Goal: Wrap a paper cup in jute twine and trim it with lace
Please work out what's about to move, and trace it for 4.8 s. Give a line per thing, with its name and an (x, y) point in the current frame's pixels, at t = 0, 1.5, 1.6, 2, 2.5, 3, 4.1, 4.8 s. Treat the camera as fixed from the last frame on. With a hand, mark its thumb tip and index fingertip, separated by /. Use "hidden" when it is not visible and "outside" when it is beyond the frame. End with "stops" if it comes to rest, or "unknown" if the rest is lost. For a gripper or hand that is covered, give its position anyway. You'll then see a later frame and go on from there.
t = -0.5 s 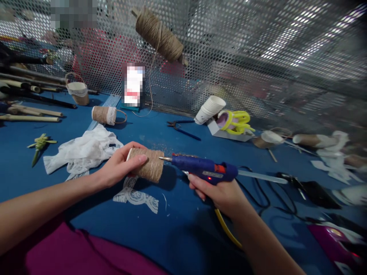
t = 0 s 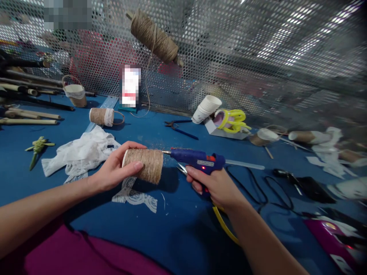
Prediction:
jute-wrapped paper cup: (143, 165) (144, 154) stops
blue hot glue gun: (200, 161) (191, 155) stops
white lace strip: (134, 196) (138, 201) (141, 203) (137, 209) (140, 200) (135, 169) (133, 161) (133, 162)
left hand: (143, 163)/(144, 151) (133, 197)/(128, 199) (137, 203)/(131, 204) (140, 205)/(135, 199) (136, 196)/(144, 193) (130, 167)/(131, 168) (130, 156)/(129, 157) (132, 157)/(129, 159)
right hand: (184, 165)/(189, 180) (169, 179)/(169, 176) (155, 202)/(150, 183) (147, 216)/(156, 206) (151, 213)/(149, 202) (156, 168)/(156, 169) (155, 159)/(156, 160) (155, 160)/(156, 162)

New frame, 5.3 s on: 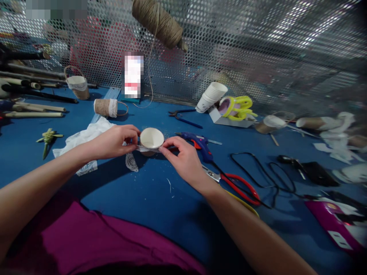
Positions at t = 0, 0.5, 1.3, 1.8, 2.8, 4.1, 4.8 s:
jute-wrapped paper cup: (151, 142) (151, 142) (153, 144) (156, 161) (160, 160) (158, 169) (159, 175)
white lace strip: (140, 150) (140, 150) (142, 149) (148, 153) (149, 153) (152, 157) (154, 164)
left hand: (136, 145)/(134, 148) (136, 146)/(134, 149) (140, 146)/(134, 148) (144, 153)/(138, 155) (143, 153)/(133, 156) (145, 157)/(134, 158) (146, 163)/(132, 161)
right hand: (161, 148)/(162, 149) (161, 146)/(162, 149) (162, 144)/(163, 135) (166, 149)/(161, 141) (161, 155)/(162, 140) (170, 161)/(156, 145) (176, 165)/(155, 149)

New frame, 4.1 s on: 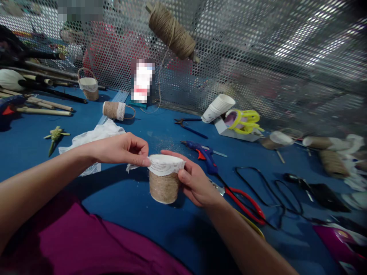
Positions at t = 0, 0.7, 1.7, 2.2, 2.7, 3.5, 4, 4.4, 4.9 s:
jute-wrapped paper cup: (165, 179) (167, 185) (176, 177) (175, 178) (170, 163) (166, 166) (164, 166) stops
white lace strip: (158, 165) (160, 172) (167, 169) (165, 169) (166, 150) (165, 156) stops
left hand: (151, 164)/(140, 164) (152, 171)/(137, 166) (156, 170)/(151, 166) (156, 167)/(148, 163) (158, 150)/(150, 152) (168, 162)/(164, 158) (168, 168)/(162, 158) (161, 160)/(169, 154) (160, 158)/(168, 154)
right hand: (177, 171)/(162, 152) (183, 176)/(161, 157) (190, 157)/(169, 155) (189, 157)/(169, 158) (181, 151)/(172, 146) (176, 158)/(172, 149) (171, 166)/(170, 150) (179, 158)/(172, 151) (184, 152)/(170, 152)

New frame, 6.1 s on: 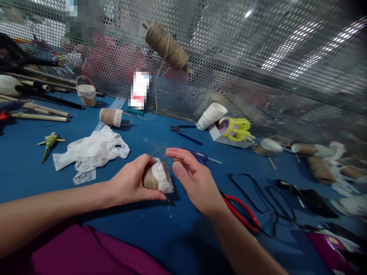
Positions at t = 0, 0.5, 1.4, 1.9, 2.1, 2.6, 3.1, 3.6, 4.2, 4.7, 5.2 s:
jute-wrapped paper cup: (155, 177) (157, 181) (152, 172) (153, 171) (153, 173) (152, 170) (150, 165) (150, 165) (149, 168) (150, 172) (149, 171)
blue hot glue gun: (200, 157) (200, 157) (197, 158) (213, 149) (223, 165) (218, 185) (218, 186) (217, 186) stops
white lace strip: (162, 176) (163, 176) (145, 197) (150, 189) (150, 186) (151, 189) (150, 184) (148, 182) (148, 184) (150, 187) (149, 186)
left hand: (166, 197)/(155, 169) (164, 201)/(159, 170) (158, 182)/(152, 161) (157, 178)/(155, 164) (157, 175)/(155, 166) (159, 181)/(157, 162) (158, 174)/(154, 161) (156, 166)/(153, 161) (157, 165)/(154, 163) (159, 168)/(155, 169) (158, 166)/(153, 169)
right hand: (171, 160)/(164, 155) (159, 161)/(155, 165) (198, 165)/(202, 167) (203, 161)/(206, 159) (206, 175)/(202, 178) (198, 197)/(195, 199) (200, 194)/(202, 204) (199, 194)/(204, 207) (200, 192)/(207, 209) (199, 193)/(205, 207) (198, 197)/(203, 207)

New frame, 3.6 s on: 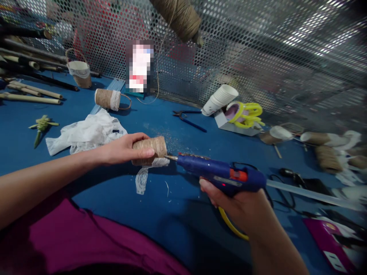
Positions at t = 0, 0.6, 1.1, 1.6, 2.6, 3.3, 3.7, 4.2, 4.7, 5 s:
jute-wrapped paper cup: (150, 150) (149, 154) (150, 158) (149, 157) (150, 160) (149, 158) (150, 160) stops
white lace strip: (147, 168) (147, 170) (149, 173) (148, 173) (148, 175) (147, 175) (148, 177) stops
left hand: (156, 152)/(153, 147) (157, 150)/(154, 150) (159, 154)/(155, 155) (158, 151)/(153, 155) (159, 160)/(156, 155) (157, 159)/(154, 154) (157, 163)/(156, 155) (158, 165)/(156, 157) (158, 160)/(155, 155) (157, 165)/(156, 157)

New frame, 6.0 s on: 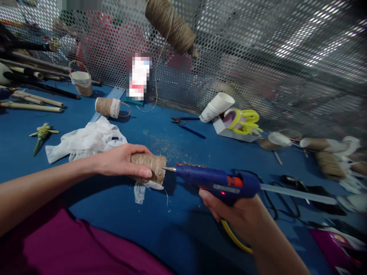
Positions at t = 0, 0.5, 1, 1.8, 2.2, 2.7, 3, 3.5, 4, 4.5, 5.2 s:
left hand: (155, 174)/(153, 163) (155, 172)/(155, 162) (155, 163)/(150, 163) (154, 160)/(150, 160) (156, 168)/(152, 163) (154, 169)/(153, 163) (155, 173)/(154, 164) (154, 174)/(154, 161) (154, 176)/(154, 162) (154, 179)/(155, 160) (153, 184)/(157, 159)

